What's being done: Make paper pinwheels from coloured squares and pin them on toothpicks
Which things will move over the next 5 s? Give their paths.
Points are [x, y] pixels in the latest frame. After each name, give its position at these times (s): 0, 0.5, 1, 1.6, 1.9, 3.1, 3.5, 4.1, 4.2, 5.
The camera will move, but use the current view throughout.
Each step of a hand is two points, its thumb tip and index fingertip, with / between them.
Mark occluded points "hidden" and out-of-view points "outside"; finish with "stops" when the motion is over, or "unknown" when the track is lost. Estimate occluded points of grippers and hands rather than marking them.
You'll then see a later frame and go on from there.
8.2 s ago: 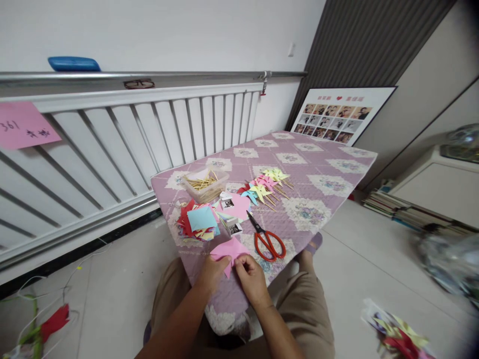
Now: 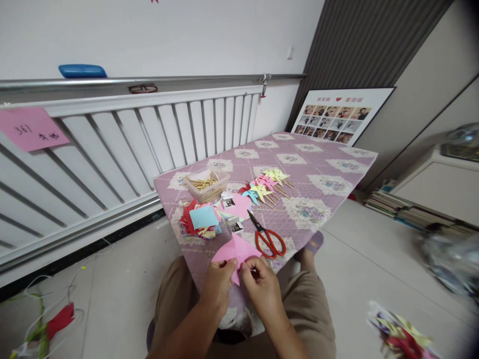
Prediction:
pink paper pinwheel: [236, 254] [235, 257] [233, 264] [234, 264] [242, 257] [234, 254] [222, 253] [230, 260] [231, 261] [235, 261]
left hand: [239, 258]/[238, 265] [230, 259]/[227, 271] [224, 269]/[222, 272] [225, 266]/[224, 271] unknown
right hand: [245, 263]/[246, 274] [249, 253]/[248, 247] [228, 267]/[227, 264] [231, 267]/[230, 271] [240, 258]/[239, 259] [238, 258]/[234, 255] [237, 277]/[235, 265] [236, 270]/[238, 279] [238, 269]/[239, 279] [241, 270]/[243, 281]

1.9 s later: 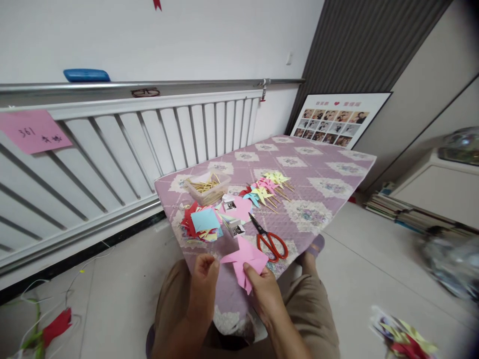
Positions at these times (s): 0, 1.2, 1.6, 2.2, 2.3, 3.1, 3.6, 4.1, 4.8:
pink paper pinwheel: [245, 260] [236, 258] [225, 257] [234, 264] [235, 264] [238, 265] [238, 263] [229, 259] [230, 252]
right hand: [243, 261]/[241, 262] [241, 262]/[237, 258] [241, 282]/[239, 269] [240, 274]/[241, 283] [241, 273]/[243, 283] [244, 274]/[247, 286] [243, 272]/[246, 283] [258, 263]/[256, 263] [253, 251]/[251, 251]

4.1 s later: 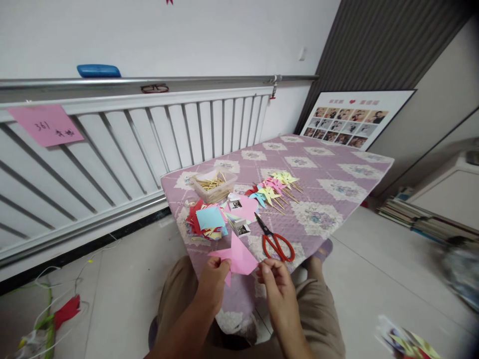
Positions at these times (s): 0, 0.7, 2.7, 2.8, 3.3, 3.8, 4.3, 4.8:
right hand: [264, 265]/[262, 265] [258, 252]/[256, 252] [243, 254]/[243, 256] [242, 254]/[243, 256] [238, 251]/[242, 258] [236, 250]/[239, 257] [235, 250]/[240, 257] [235, 250]/[239, 248]

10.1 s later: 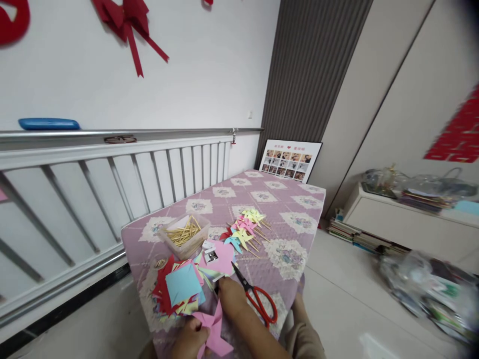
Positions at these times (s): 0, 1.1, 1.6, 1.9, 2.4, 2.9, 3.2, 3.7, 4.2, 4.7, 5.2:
pink paper pinwheel: [212, 332] [205, 326] [205, 324] [205, 323] [205, 322] [205, 322] [205, 322] [206, 321] [203, 319] stops
right hand: [218, 284]/[217, 285] [239, 311]/[235, 314] [235, 307]/[230, 312] [232, 311]/[229, 317] [233, 316]/[231, 325] [231, 317]/[229, 324] [231, 316]/[229, 324] [229, 311]/[230, 320] [206, 329]/[205, 336] [206, 326]/[205, 332] [206, 325]/[205, 333]

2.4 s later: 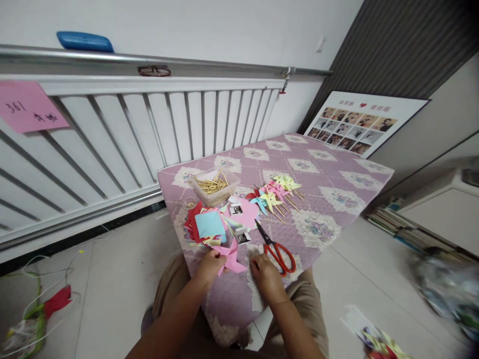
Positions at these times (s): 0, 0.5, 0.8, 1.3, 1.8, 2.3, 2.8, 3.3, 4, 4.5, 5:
right hand: [254, 261]/[250, 266] [252, 261]/[248, 265] [252, 261]/[249, 265] [252, 256]/[251, 263] [230, 263]/[229, 267] [231, 261]/[229, 264] [231, 260]/[229, 265] [230, 258]/[230, 264] [229, 258]/[229, 266] [229, 258]/[231, 262] [228, 258]/[229, 260]

